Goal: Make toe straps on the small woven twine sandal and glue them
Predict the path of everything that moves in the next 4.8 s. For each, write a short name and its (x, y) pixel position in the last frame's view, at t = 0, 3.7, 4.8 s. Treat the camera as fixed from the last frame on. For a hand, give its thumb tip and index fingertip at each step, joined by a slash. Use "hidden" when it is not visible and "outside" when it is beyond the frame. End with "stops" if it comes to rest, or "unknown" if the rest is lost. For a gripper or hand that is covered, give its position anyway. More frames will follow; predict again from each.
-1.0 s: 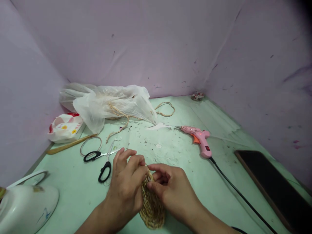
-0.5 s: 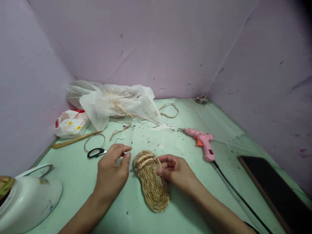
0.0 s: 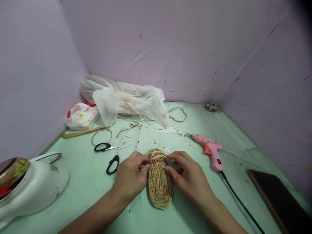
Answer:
small woven twine sandal: (159, 179) (153, 171) (153, 171)
left hand: (147, 166)/(149, 166) (146, 173)/(146, 182) (131, 155)/(125, 166)
right hand: (169, 167)/(167, 160) (203, 174)/(204, 165) (177, 173)/(176, 162)

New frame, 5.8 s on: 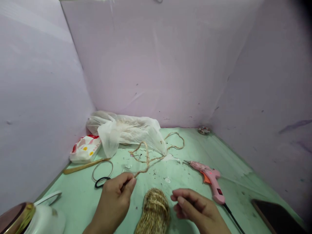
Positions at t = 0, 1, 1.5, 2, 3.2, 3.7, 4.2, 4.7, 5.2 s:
length of jute twine: (148, 158) (160, 153) (184, 127) hidden (149, 179) (180, 204) outside (180, 229) (183, 233)
black-handled scissors: (103, 183) (103, 183) (103, 183) (103, 183) (103, 183) (103, 183) (103, 183) (114, 189) (97, 215)
left hand: (134, 179)/(133, 190) (115, 181)/(114, 190) unknown

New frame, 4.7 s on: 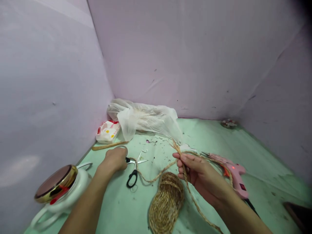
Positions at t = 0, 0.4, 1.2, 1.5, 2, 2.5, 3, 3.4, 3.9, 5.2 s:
length of jute twine: (197, 208) (202, 211) (207, 215) (205, 216) (239, 178) (240, 181) (245, 183) (246, 184) (246, 184) (255, 198)
black-handled scissors: (134, 166) (123, 182) (152, 154) (162, 144) (166, 142) (153, 151) (170, 164) (169, 164) (166, 165) (163, 165)
left hand: (120, 163)/(125, 161) (98, 174)/(108, 174) unknown
right hand: (179, 157)/(175, 155) (172, 162)/(169, 165) (177, 159)/(173, 161) (174, 164)/(169, 169) (171, 164)/(168, 171) (181, 155)/(179, 163) (189, 151)/(185, 159) (185, 155)/(184, 169) (186, 155)/(189, 170) (185, 158)/(182, 166)

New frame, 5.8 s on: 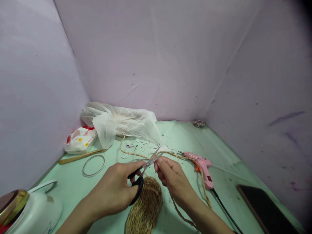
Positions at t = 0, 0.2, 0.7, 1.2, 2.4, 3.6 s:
length of jute twine: (202, 179) (202, 178) (201, 179) (200, 179) (199, 179) (195, 177)
black-handled scissors: (143, 171) (144, 171) (145, 172) (149, 173) (108, 168) (84, 180)
left hand: (141, 184)/(152, 178) (142, 186)/(149, 183) (146, 187)/(150, 190) (154, 190)/(158, 191) (102, 172)/(104, 168) (142, 172)/(133, 184)
right hand: (158, 159)/(158, 171) (159, 160)/(162, 173) (160, 156)/(157, 168) (158, 158)/(156, 172) (150, 166)/(146, 172) (147, 178)/(142, 175)

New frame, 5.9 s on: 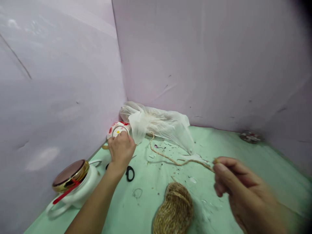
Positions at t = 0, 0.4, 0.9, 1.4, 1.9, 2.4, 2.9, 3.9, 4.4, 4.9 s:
length of jute twine: (195, 161) (265, 202) (261, 203) (269, 209) (270, 209) (268, 209) (267, 208) (264, 206) (267, 208) (261, 204)
thin roll of white tape: (120, 133) (183, 161) (188, 166) (183, 176) (185, 169) (185, 169) (186, 168) (187, 171) (188, 170) (184, 174)
left hand: (127, 137)/(127, 139) (181, 166)/(177, 171) (181, 167)/(184, 169) (186, 178)/(183, 183) (179, 170)/(179, 174) (180, 170)/(176, 178) (178, 168)/(174, 174) (178, 170)/(175, 174) (177, 173)/(179, 175) (178, 177)/(184, 178)
right hand: (214, 164)/(210, 163) (197, 167)/(196, 172) (202, 160)/(196, 160) (189, 181)/(188, 183) (200, 174)/(197, 175) (201, 183)/(197, 184) (208, 178)/(204, 179) (208, 175)/(206, 177) (213, 187)/(208, 187) (196, 188)/(194, 190)

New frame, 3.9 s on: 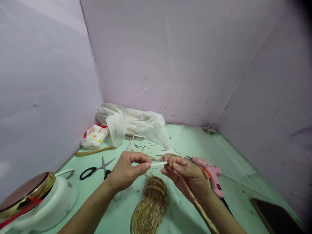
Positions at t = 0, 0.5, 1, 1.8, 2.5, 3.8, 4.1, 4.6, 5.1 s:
length of jute twine: (207, 179) (207, 180) (206, 179) (205, 180) (206, 180) (206, 179) (206, 179) (178, 158) (203, 180)
thin roll of white tape: (158, 164) (159, 163) (155, 167) (152, 170) (154, 161) (149, 165) (151, 165) (129, 148) (115, 158)
left hand: (151, 164)/(149, 169) (150, 167)/(152, 169) (151, 171)/(156, 171) (144, 173)/(155, 174) (151, 168)/(150, 177) (151, 169)/(151, 176) (152, 169)/(152, 176) (129, 149)/(130, 154) (155, 175)/(159, 181)
right hand: (173, 164)/(173, 166) (175, 173)/(172, 174) (164, 177)/(164, 179) (160, 180)/(159, 182) (168, 160)/(168, 161) (165, 164)/(170, 164) (166, 164)/(171, 164) (174, 170)/(178, 168) (156, 172)/(160, 172)

